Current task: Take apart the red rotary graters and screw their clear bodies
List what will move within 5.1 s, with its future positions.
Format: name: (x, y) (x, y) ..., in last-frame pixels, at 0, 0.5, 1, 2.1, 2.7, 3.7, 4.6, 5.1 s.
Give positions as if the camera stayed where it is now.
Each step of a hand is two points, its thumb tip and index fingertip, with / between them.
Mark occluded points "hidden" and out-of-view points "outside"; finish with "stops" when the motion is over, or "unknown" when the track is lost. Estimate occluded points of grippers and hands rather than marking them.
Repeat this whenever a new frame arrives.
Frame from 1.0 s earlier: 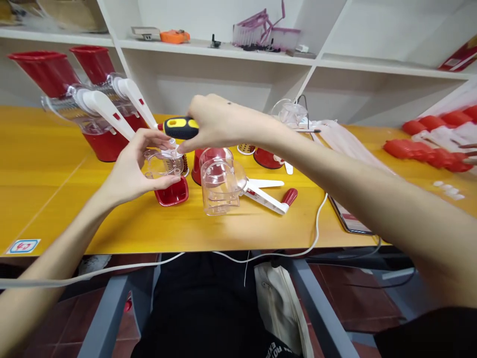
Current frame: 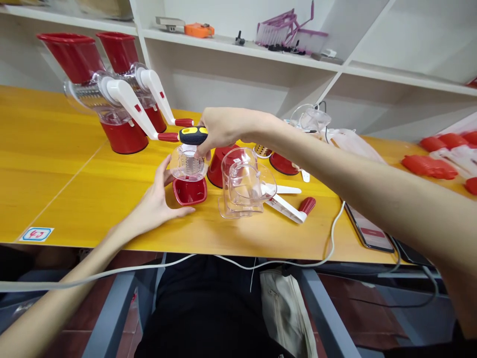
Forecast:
black and yellow screwdriver: (193, 135) (193, 140) (196, 144) (194, 156) (195, 155) (201, 170) (205, 140) (200, 150)
clear plastic plate: (188, 163) (184, 165) (184, 161) (176, 159) (175, 157) (176, 161) (181, 162) (187, 177)
red food pusher cup: (189, 191) (185, 180) (186, 177) (186, 176) (186, 178) (177, 175) (184, 176) (190, 195)
left hand: (195, 211)/(173, 155) (195, 190)/(170, 153) (195, 180)/(175, 154) (196, 177)/(176, 154) (196, 177)/(176, 154) (193, 175)/(170, 148) (195, 188)/(177, 157) (194, 212)/(187, 182)
right hand: (203, 159)/(211, 150) (196, 155)/(201, 146) (203, 149)/(200, 148) (206, 153)/(200, 153) (210, 153)/(203, 152) (208, 153)/(195, 158) (200, 158)/(207, 149) (206, 170)/(212, 158)

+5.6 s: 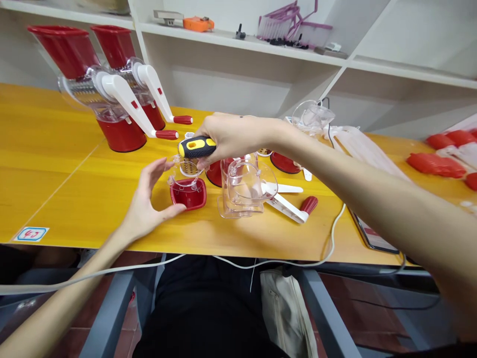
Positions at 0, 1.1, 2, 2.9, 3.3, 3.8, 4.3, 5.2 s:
black and yellow screwdriver: (198, 147) (206, 122) (205, 119) (193, 174) (192, 176) (199, 155) (209, 162) (347, 317)
clear plastic plate: (185, 172) (174, 149) (170, 145) (173, 191) (174, 188) (167, 155) (173, 151) (275, 263)
red food pusher cup: (189, 194) (189, 194) (189, 194) (189, 194) (193, 194) (177, 173) (178, 172) (265, 253)
left hand: (188, 205)/(171, 161) (166, 166)/(179, 167) (169, 168)/(174, 163) (186, 196)/(181, 188) (195, 207)/(184, 169) (185, 172)/(176, 154) (185, 170)/(175, 148) (253, 266)/(262, 215)
right hand: (204, 167)/(211, 154) (199, 151)/(207, 140) (197, 147)/(207, 137) (201, 174)/(201, 172) (199, 175)/(198, 171) (206, 150)/(203, 153) (209, 152)/(211, 153) (325, 258)/(326, 250)

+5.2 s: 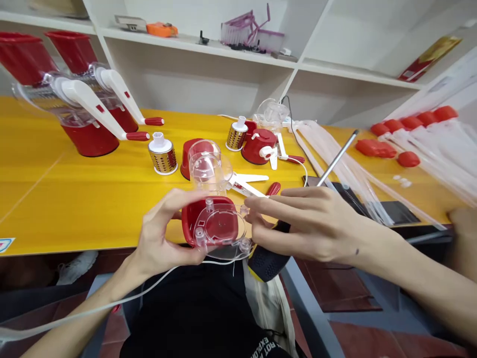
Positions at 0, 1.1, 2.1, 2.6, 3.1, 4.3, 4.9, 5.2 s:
black and yellow screwdriver: (268, 259) (293, 172) (260, 139) (263, 133) (284, 122) (225, 165) (220, 134) (211, 140)
clear plastic plate: (221, 231) (250, 162) (217, 156) (209, 163) (211, 164) (200, 163) (203, 153) (196, 155)
red food pusher cup: (207, 221) (134, 181) (135, 174) stops
clear grater body: (209, 167) (209, 167) (209, 167) (211, 178) (212, 177) (210, 182) (209, 178) (207, 179)
left hand: (213, 240)/(206, 193) (141, 192)/(125, 170) (186, 190)/(174, 137) (221, 179)/(215, 146) (220, 179)/(221, 151) (220, 187)/(210, 148) (230, 167)/(204, 123) (226, 167)/(194, 107)
right hand: (261, 223)/(253, 212) (263, 183)/(270, 179) (235, 164)/(236, 168) (236, 147)/(245, 166) (254, 139)/(261, 147) (213, 177)/(199, 164) (191, 169)/(217, 150) (200, 164)/(207, 130)

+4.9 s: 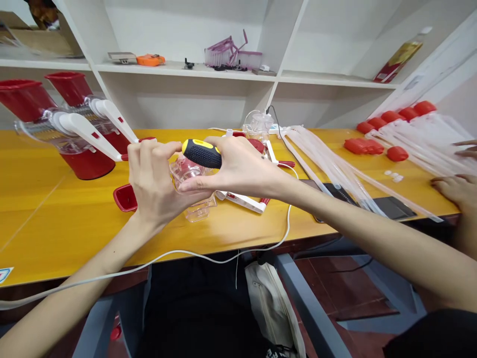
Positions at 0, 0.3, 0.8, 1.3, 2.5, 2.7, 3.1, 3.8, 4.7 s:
black and yellow screwdriver: (202, 153) (196, 159) (198, 174) (203, 178) (238, 184) (233, 188) (233, 188) (232, 166) (222, 168)
clear plastic plate: (188, 172) (182, 174) (190, 187) (188, 179) (197, 185) (198, 187) (198, 184) stops
left hand: (216, 182)/(184, 147) (211, 182)/(173, 135) (206, 204)/(176, 159) (205, 203)/(177, 167) (195, 203)/(196, 190) (195, 202)/(199, 190) (201, 210)/(196, 174) (195, 198)/(195, 182) (194, 198)/(196, 185)
right hand: (176, 189)/(204, 166) (186, 182)/(193, 149) (200, 202)/(188, 175) (195, 205)/(182, 175) (222, 196)/(209, 177) (219, 198)/(204, 184) (219, 195)/(203, 183) (230, 172)/(231, 163) (225, 173)/(224, 163)

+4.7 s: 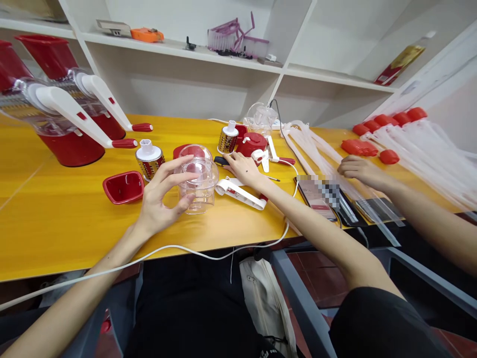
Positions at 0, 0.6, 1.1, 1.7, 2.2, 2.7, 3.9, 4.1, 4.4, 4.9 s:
clear grater body: (198, 182) (198, 169) (196, 173) (202, 170) stops
red suction base: (185, 154) (185, 154) (190, 155) (195, 143) (195, 146) (199, 144) stops
metal grater drum with white cap: (151, 160) (151, 160) (151, 160) (151, 160) (151, 160) (151, 160) (176, 136) (176, 136) (182, 129) (182, 129)
left hand: (195, 193)/(198, 178) (169, 149)/(179, 128) (184, 165)/(201, 151) (191, 146)/(206, 135) (187, 150)/(205, 138) (199, 144)/(204, 132) (183, 135)/(167, 134) (187, 135)/(170, 135) (203, 136)/(196, 121) (191, 144)/(191, 121)
right hand: (225, 167)/(223, 156) (217, 206)/(209, 153) (202, 208)/(193, 168) (203, 203)/(201, 165) (203, 202)/(201, 166) (203, 203)/(202, 166) (205, 204)/(204, 168) (205, 203)/(203, 167) (204, 205)/(203, 167) (204, 207)/(203, 168)

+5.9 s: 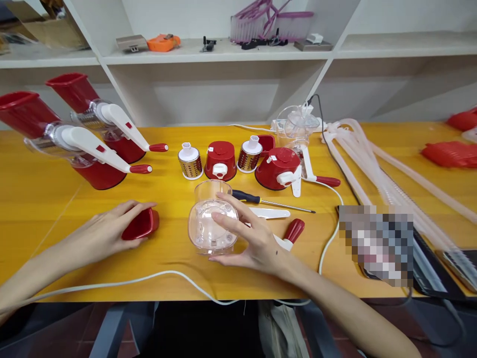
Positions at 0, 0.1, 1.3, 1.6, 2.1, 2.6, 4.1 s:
clear plastic plate: (212, 227) (212, 227) (209, 228) (213, 228) (240, 72) (219, 91) hidden
red food pusher cup: (142, 224) (144, 215) (195, 142) stops
clear grater body: (212, 217) (212, 217) (210, 219) (213, 219) (218, 96) (216, 105) (211, 120)
left hand: (146, 235)/(156, 205) (147, 227)/(155, 193) (196, 128)/(193, 122) (182, 123)/(186, 114) (201, 176)/(179, 154) (199, 172)/(184, 156) (193, 176)/(176, 156)
right hand: (211, 261)/(214, 217) (211, 261)/(213, 218) (214, 264)/(212, 216) (214, 265)/(215, 218) (229, 142)/(250, 66) (213, 109)/(221, 85) (250, 116)/(254, 109)

